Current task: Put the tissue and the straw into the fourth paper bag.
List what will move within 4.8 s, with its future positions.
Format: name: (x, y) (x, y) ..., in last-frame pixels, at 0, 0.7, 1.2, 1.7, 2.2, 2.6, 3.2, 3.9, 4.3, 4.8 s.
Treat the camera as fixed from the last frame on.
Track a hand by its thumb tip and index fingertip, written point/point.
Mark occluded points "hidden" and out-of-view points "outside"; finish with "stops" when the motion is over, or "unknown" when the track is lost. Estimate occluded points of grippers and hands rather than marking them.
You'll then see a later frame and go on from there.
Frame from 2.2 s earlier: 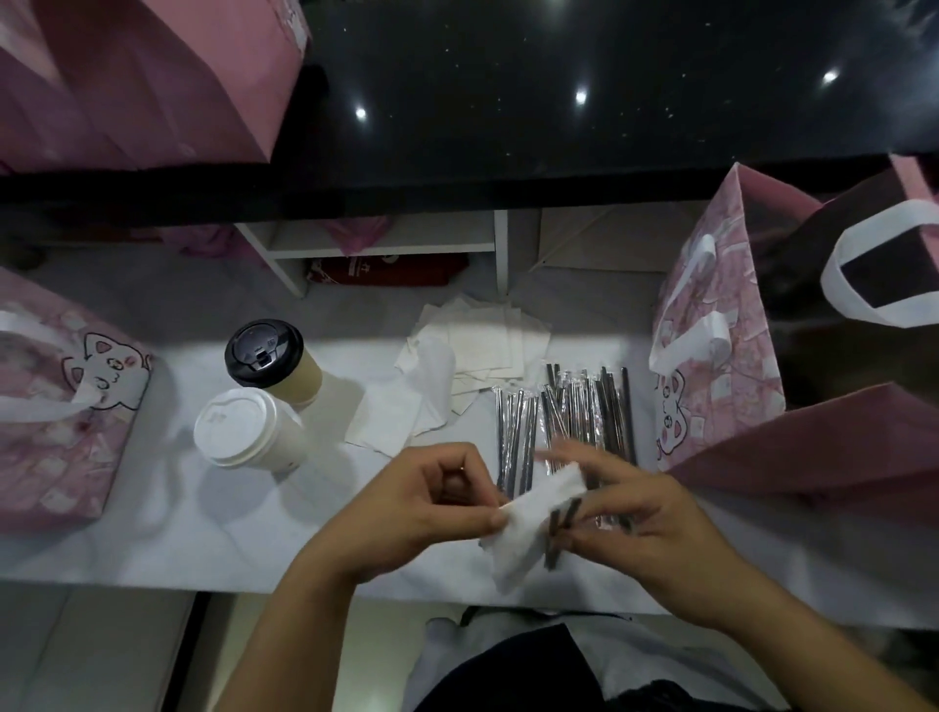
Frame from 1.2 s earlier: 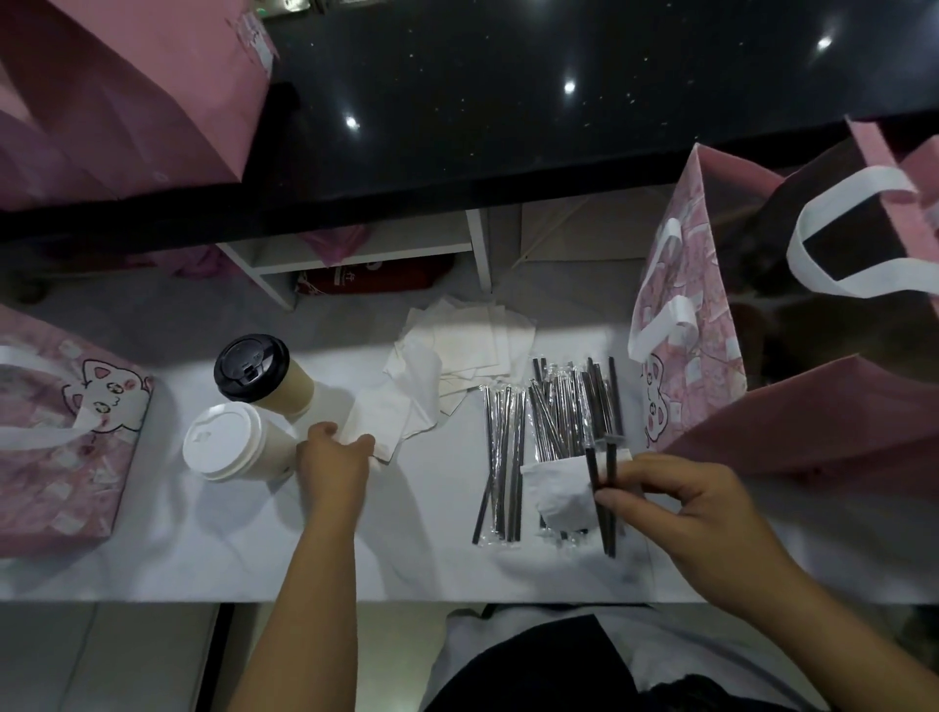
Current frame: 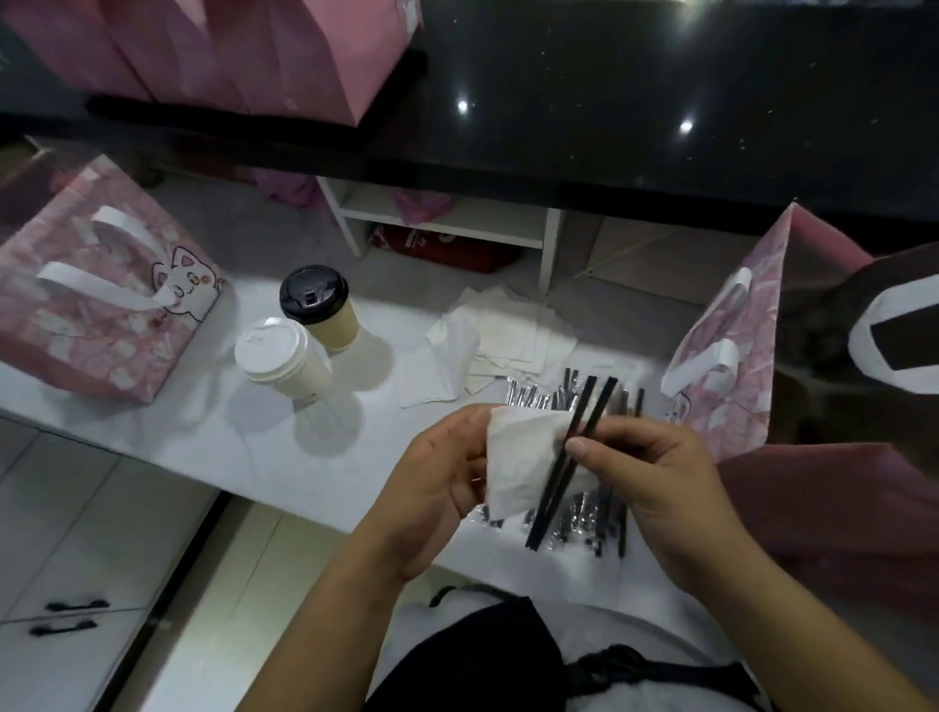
white tissue with black straws: (543, 461) (598, 565) (377, 662) outside outside outside outside outside outside outside
pink cat-print bag with two cups: (103, 282) (103, 282) (103, 282) (103, 282) (103, 282) (103, 282) (77, 293) (32, 282) (25, 281) (6, 277)
left hand: (495, 413)/(522, 420) (605, 574)/(605, 516) (388, 663)/(388, 596) outside outside outside outside outside outside outside
right hand: (573, 451)/(562, 435) (600, 536)/(597, 507) (384, 626)/(385, 602) (26, 631)/(51, 599) outside outside outside outside/(17, 244) outside (14, 268)/(30, 266)

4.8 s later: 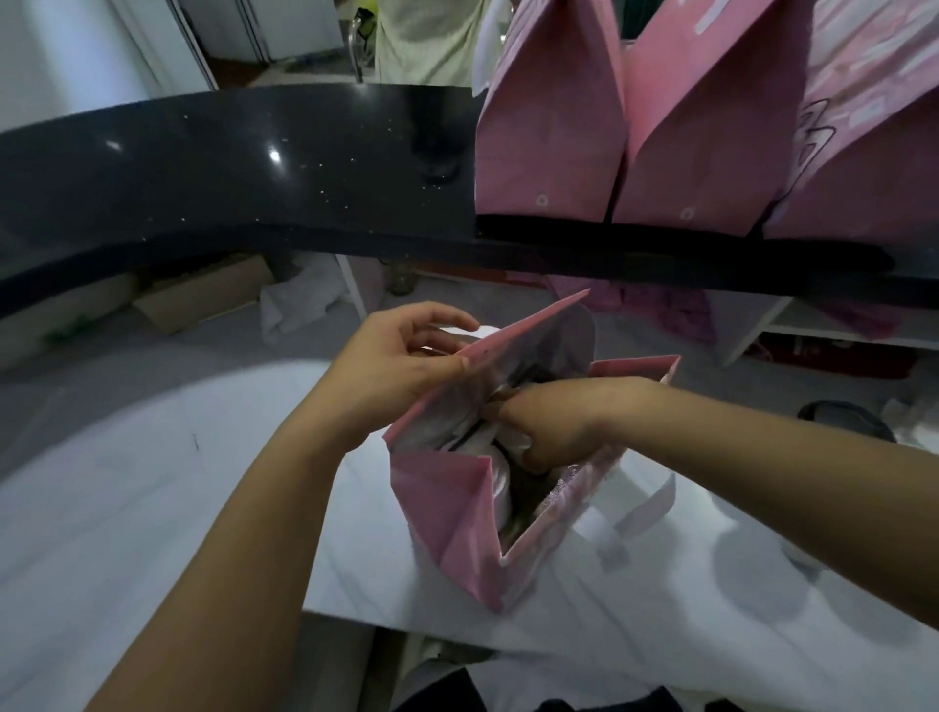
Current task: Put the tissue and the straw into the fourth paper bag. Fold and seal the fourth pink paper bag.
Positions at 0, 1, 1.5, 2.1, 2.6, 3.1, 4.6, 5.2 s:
pink cat-print bag with two cups: (506, 462) (511, 469) (527, 461) (562, 486) (611, 535) (657, 543) (712, 609) (719, 621)
left hand: (474, 359)/(480, 327) (479, 356)/(479, 331) (484, 629)/(376, 460) (509, 590)/(401, 472) (553, 643)/(502, 549) (567, 606)/(538, 506) (577, 509)/(555, 481) (556, 513)/(566, 491)
right hand: (521, 450)/(494, 438) (536, 433)/(494, 425) (673, 429)/(637, 364) (661, 492)/(632, 448) (711, 543)/(682, 506) (724, 490)/(694, 457) (756, 448)/(763, 443) (777, 469)/(771, 442)

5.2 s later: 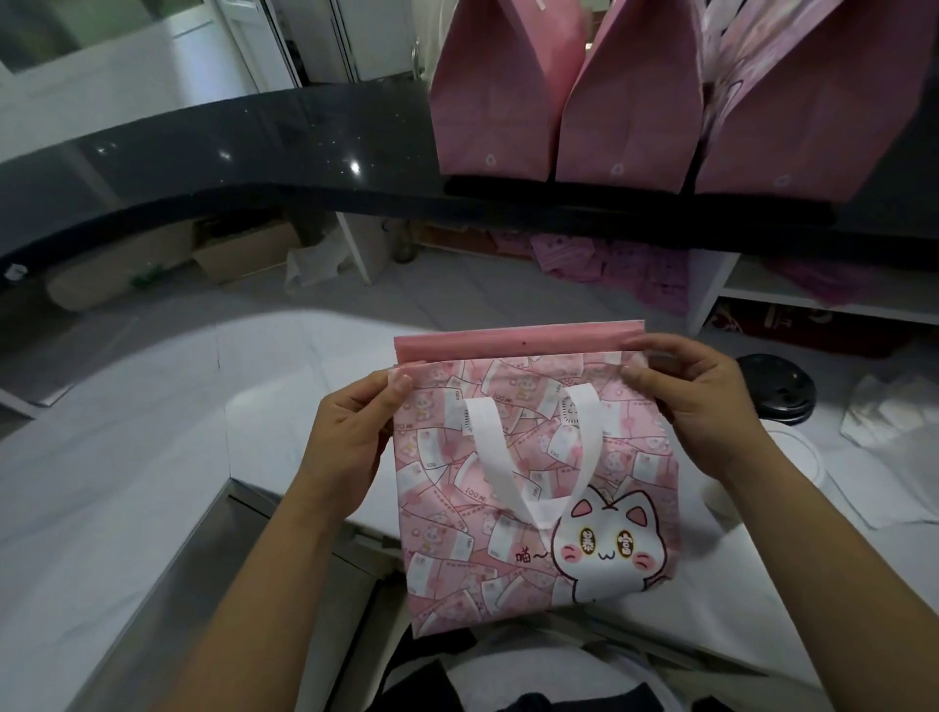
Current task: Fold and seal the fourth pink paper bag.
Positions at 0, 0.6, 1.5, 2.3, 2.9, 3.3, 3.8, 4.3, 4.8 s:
pink cat-print bag with two cups: (534, 477) (537, 504) (530, 473) (530, 489) (520, 468) (508, 415) (502, 408) (497, 380) (494, 382)
left hand: (406, 370)/(429, 365) (407, 390)/(412, 393) (398, 423)/(393, 375) (509, 412)/(511, 408) (401, 389)/(421, 377) (418, 303)/(433, 274) (524, 533)/(445, 446) (483, 469)/(467, 457) (475, 490)/(433, 431)
right hand: (625, 371)/(624, 348) (635, 388)/(632, 380) (637, 392)/(616, 352) (522, 412)/(530, 419) (619, 411)/(616, 411) (539, 425)/(577, 432) (553, 494)/(564, 429) (515, 471)/(535, 432) (541, 465)/(559, 471)

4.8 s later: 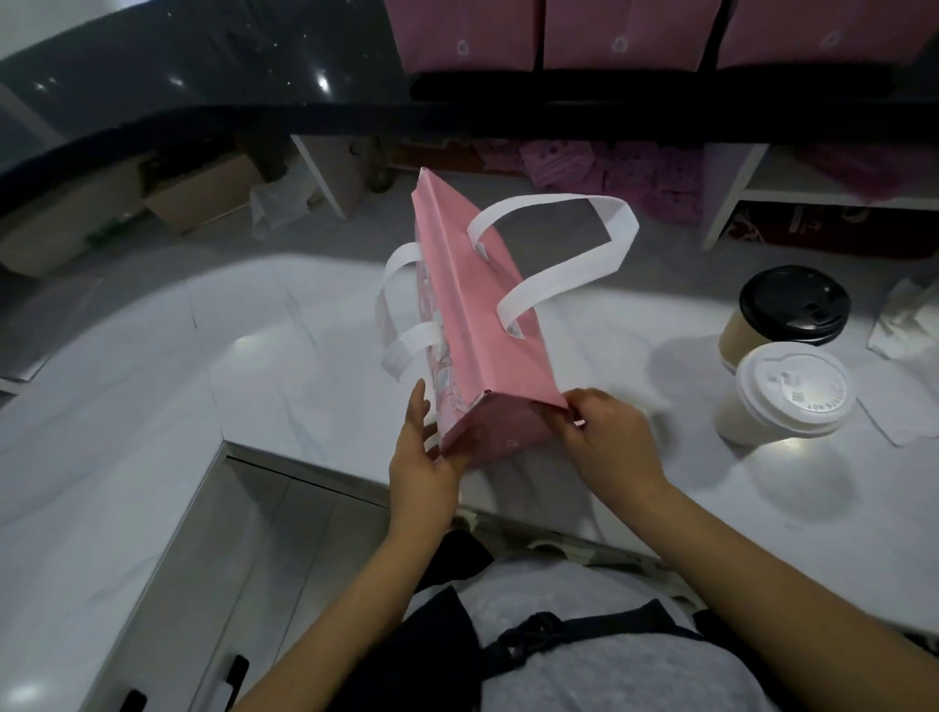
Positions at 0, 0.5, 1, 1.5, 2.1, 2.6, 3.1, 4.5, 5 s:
pink cat-print bag with two cups: (484, 323) (485, 309) (427, 305) (453, 287) (487, 258) (477, 257) (462, 272) (448, 291) (473, 300)
left hand: (472, 439)/(423, 380) (479, 427)/(462, 417) (363, 334)/(329, 290) (407, 429)/(431, 383) (442, 367)/(426, 334) (419, 331)/(414, 325) (383, 315)/(377, 322) (389, 327)/(377, 321) (400, 348)/(385, 338)
right hand: (541, 407)/(561, 412) (574, 379)/(572, 375) (536, 263)/(539, 254) (396, 296)/(426, 251) (512, 357)/(522, 338) (492, 351)/(504, 384) (507, 366)/(500, 391) (477, 376)/(486, 412) (483, 403)/(485, 428)

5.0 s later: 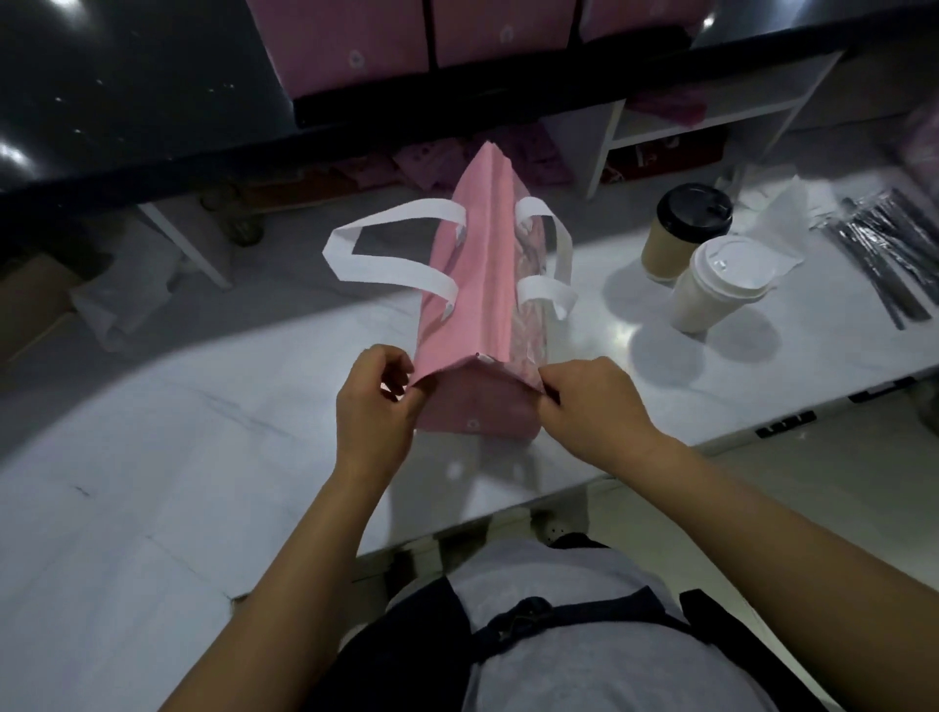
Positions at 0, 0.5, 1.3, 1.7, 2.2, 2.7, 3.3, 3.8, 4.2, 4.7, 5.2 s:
pink cat-print bag with two cups: (481, 301) (463, 300) (449, 305) (436, 307) (475, 316) (506, 309) (514, 288) (495, 302) (501, 309) (498, 310) (468, 314)
left hand: (424, 381)/(412, 375) (332, 325)/(351, 316) (483, 435)/(425, 406) (441, 422)/(446, 437) (455, 429)/(462, 443) (482, 426)/(491, 431) (355, 235)/(367, 236) (477, 185)/(461, 190) (485, 187)/(476, 195) (416, 352)/(427, 348) (396, 347)/(432, 345)
right hand: (538, 389)/(555, 410) (605, 257)/(600, 269) (555, 394)/(561, 407) (522, 340)/(551, 350) (560, 351)/(590, 376) (596, 372)/(621, 393) (608, 358)/(635, 365) (601, 358)/(623, 369) (595, 372)/(619, 396) (576, 305)/(565, 311) (527, 298)/(503, 327)

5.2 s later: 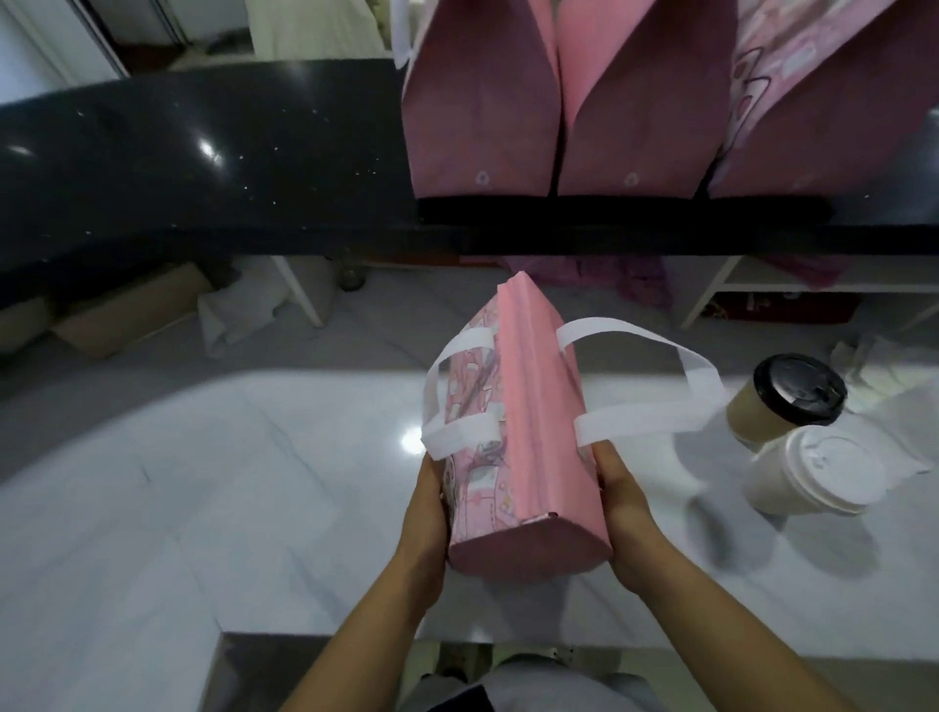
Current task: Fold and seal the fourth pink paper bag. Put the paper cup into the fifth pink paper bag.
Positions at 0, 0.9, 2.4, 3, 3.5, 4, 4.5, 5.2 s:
pink cat-print bag with two cups: (521, 429) (214, 145) (324, 78) stops
pink bag with empty cardboard cup tray: hidden hidden hidden hidden hidden outside outside (457, 523)
left hand: (442, 442)/(478, 448) (28, 187)/(131, 170) (278, 168)/(225, 97) outside unknown
right hand: (584, 436)/(553, 452) (289, 129)/(274, 138) (305, 201)/(358, 127) outside/(74, 693) unknown

